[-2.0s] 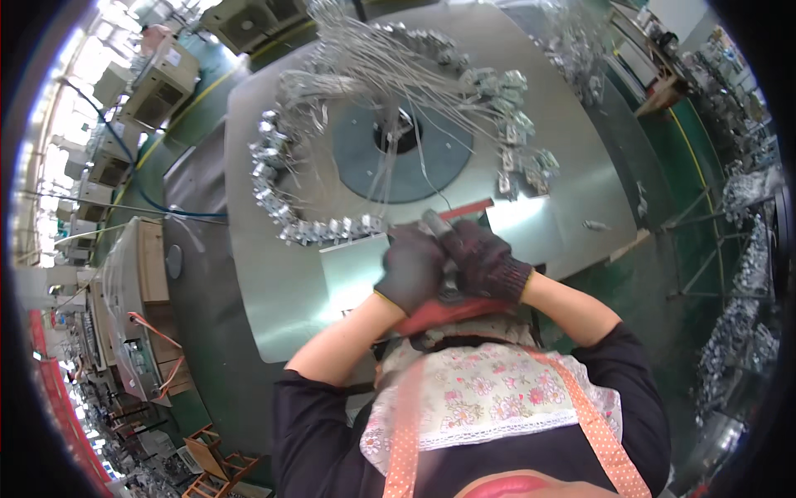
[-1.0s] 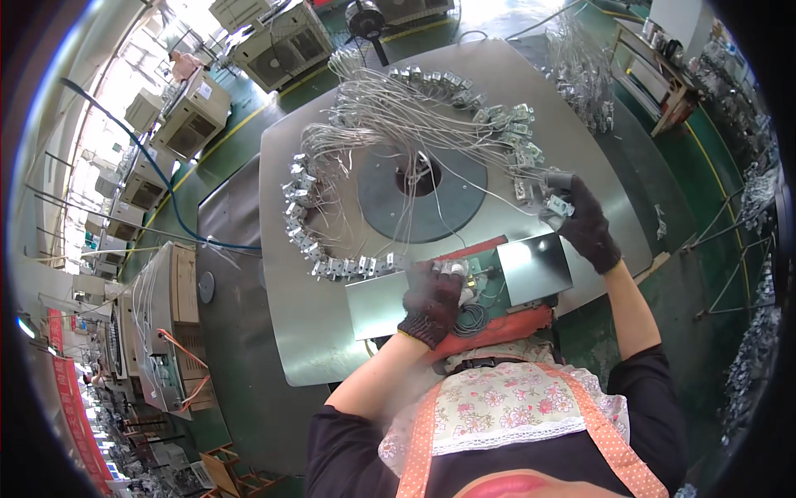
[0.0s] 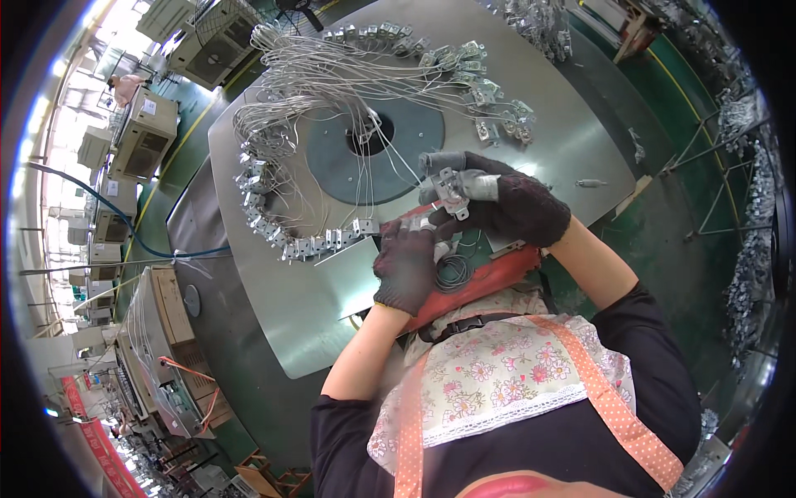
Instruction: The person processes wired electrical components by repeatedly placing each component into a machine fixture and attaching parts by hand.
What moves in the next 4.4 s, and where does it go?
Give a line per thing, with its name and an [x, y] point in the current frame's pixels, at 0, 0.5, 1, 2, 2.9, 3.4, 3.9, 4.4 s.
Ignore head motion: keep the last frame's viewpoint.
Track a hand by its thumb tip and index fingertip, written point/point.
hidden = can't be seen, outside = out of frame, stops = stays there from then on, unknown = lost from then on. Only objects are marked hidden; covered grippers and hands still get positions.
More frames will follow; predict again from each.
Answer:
metal thermostat with thin wire: [420, 227] [427, 226] [424, 225] hidden [373, 226] stops
metal thermostat with thin wire: [450, 192] [470, 198] [501, 175] [424, 242] [433, 229] stops
metal thermostat with thin wire: hidden hidden hidden [479, 159] [499, 154] [510, 150] [506, 196] [467, 196]
left hand: [445, 250]/[435, 226] [443, 247]/[436, 236] [446, 243]/[433, 231] [367, 209]/[354, 196] [449, 249]/[432, 228] stops
right hand: [466, 183]/[430, 164] [487, 214]/[454, 170] [510, 177]/[475, 163] [449, 243]/[435, 234] [487, 173]/[472, 156] [513, 168]/[494, 134] [504, 236]/[474, 187] [464, 183]/[446, 182]

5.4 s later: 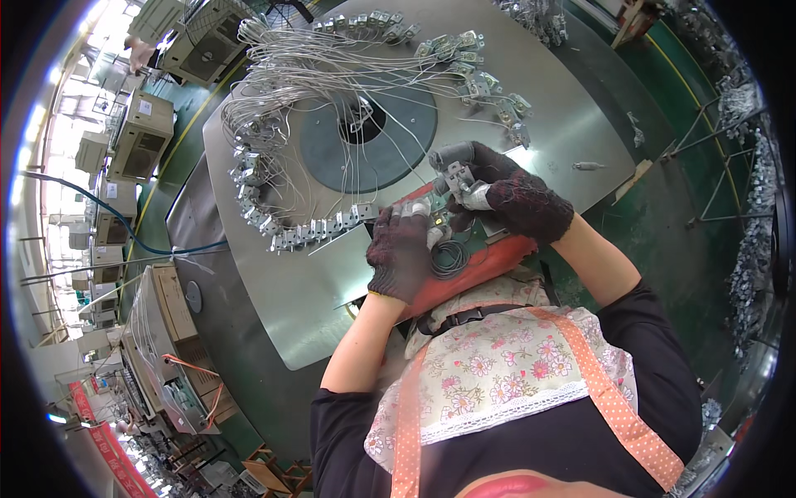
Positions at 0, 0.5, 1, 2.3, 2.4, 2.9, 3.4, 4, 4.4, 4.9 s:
metal thermostat with thin wire: [423, 210] [427, 215] [434, 214] [366, 214] stops
metal thermostat with thin wire: [459, 182] [526, 150] [503, 159] hidden hidden [426, 220] [427, 220] [424, 215] stops
metal thermostat with thin wire: hidden hidden hidden hidden hidden hidden [576, 167] [556, 208] [473, 178] [458, 171]
right hand: [476, 197]/[438, 159] [499, 177]/[487, 156] [476, 195]/[468, 174] [426, 264]/[412, 229] [439, 259]/[421, 227] [520, 165]/[511, 155] [567, 172]/[565, 137] [586, 208]/[527, 179] [470, 175]/[454, 162] [488, 169]/[439, 146]

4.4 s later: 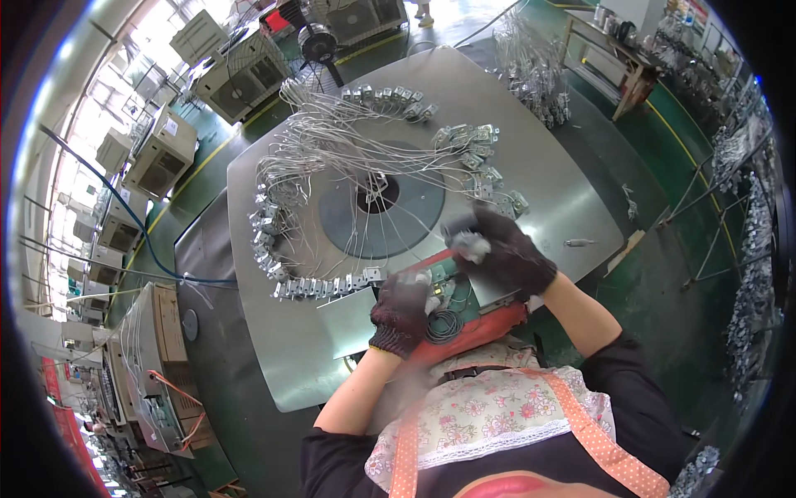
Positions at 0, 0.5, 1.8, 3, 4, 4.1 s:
metal thermostat with thin wire: [424, 279] [421, 274] [423, 278] [370, 272] stops
metal thermostat with thin wire: [468, 245] [454, 238] [497, 230] hidden [425, 278] [424, 278]
left hand: [434, 299]/[424, 282] [436, 297]/[421, 274] [443, 284]/[426, 265] [427, 305]/[427, 283] [436, 298]/[421, 278] [436, 299]/[421, 278]
right hand: [464, 242]/[452, 230] [479, 237]/[440, 216] [498, 230]/[470, 222] [434, 308]/[413, 273] [551, 207]/[550, 168] [555, 209]/[553, 170]

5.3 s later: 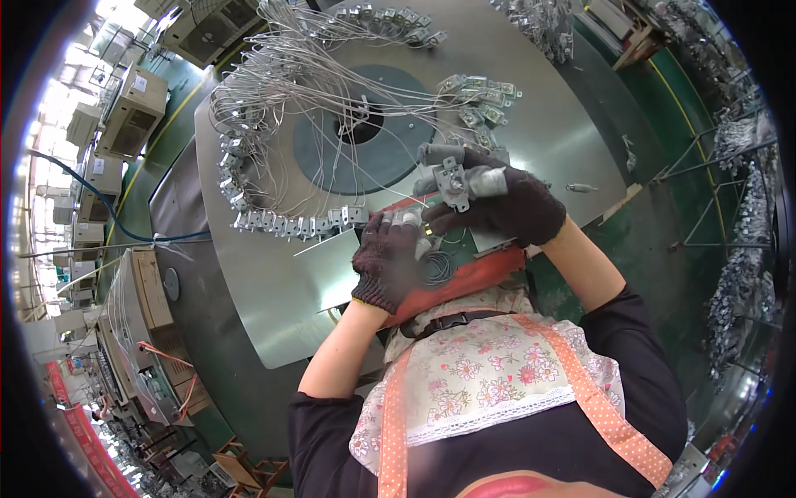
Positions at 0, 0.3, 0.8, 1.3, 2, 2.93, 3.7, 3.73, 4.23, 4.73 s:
metal thermostat with thin wire: [413, 218] [413, 220] [413, 220] [419, 225] [433, 226] hidden [345, 219] stops
metal thermostat with thin wire: [453, 184] [453, 186] [458, 193] [506, 197] [500, 176] [409, 233] [415, 219] stops
metal thermostat with thin wire: hidden hidden hidden hidden hidden hidden hidden hidden [493, 140] [568, 160]
left hand: [427, 243]/[422, 216] [427, 244]/[422, 217] [429, 244]/[417, 220] [432, 247]/[419, 223] [439, 245]/[430, 217] [340, 207]/[334, 195] [426, 242]/[413, 215] [429, 241]/[415, 214] [431, 244]/[417, 220] [427, 239]/[415, 217]
right hand: [475, 177]/[430, 156] [466, 202]/[430, 164] [458, 214]/[434, 174] [485, 217]/[470, 200] [505, 202]/[471, 169] [433, 235]/[414, 216] [473, 182]/[460, 154] [485, 174]/[476, 150] [499, 156]/[487, 128] [566, 164]/[560, 130]

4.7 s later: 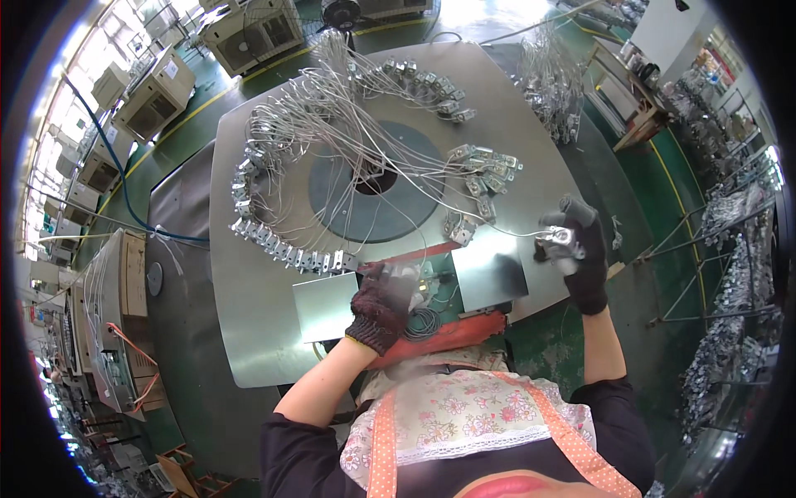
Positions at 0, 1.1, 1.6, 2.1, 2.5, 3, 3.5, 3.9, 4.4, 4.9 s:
metal thermostat with thin wire: [412, 276] [406, 274] [409, 277] [409, 276] [407, 275] [404, 273] [404, 274] [409, 271] [400, 284] [401, 289]
metal thermostat with thin wire: [558, 239] [448, 265] [458, 257] [464, 258] [454, 257] [449, 264] [450, 264] [514, 213] [509, 201] [509, 201]
left hand: [418, 297]/[411, 274] [423, 306]/[426, 286] [420, 303]/[415, 275] [414, 298]/[405, 271] [413, 300]/[406, 273] [411, 305]/[424, 288] [408, 301]/[416, 279] [419, 294]/[409, 262] [362, 261]/[339, 235] [371, 263]/[351, 239]
right hand: [556, 243]/[555, 212] [468, 269]/[427, 236] [461, 273]/[440, 236] [470, 272]/[448, 233] [458, 270]/[439, 239] [473, 281]/[436, 235] [470, 285]/[437, 239] [501, 239]/[507, 208] [420, 292]/[407, 275] [427, 293]/[412, 279]

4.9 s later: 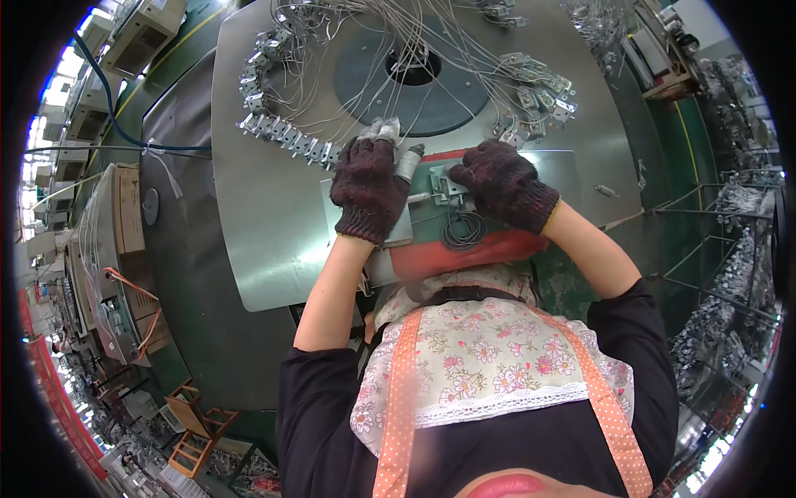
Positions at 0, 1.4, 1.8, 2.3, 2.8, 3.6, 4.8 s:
metal thermostat with thin wire: [444, 187] [451, 172] [449, 176] [449, 171] [443, 184] [422, 195] [443, 194]
metal thermostat with thin wire: [563, 112] hidden [563, 115] [598, 168] [568, 112] [569, 118] [569, 118]
small silver screwdriver: [606, 190] [606, 190] [606, 190] [606, 190] [601, 186] [593, 180] [544, 208]
left hand: [414, 154]/[393, 126] [458, 200]/[450, 182] [464, 199]/[450, 180] [455, 200]/[447, 169] [447, 196]/[443, 165] [409, 162]/[428, 162] [427, 162]/[445, 164]
right hand: [472, 194]/[457, 177] [541, 119]/[545, 87] [557, 125]/[558, 98] [615, 156]/[554, 132] [563, 117]/[550, 94] [594, 182]/[595, 165] [548, 214]/[542, 180]

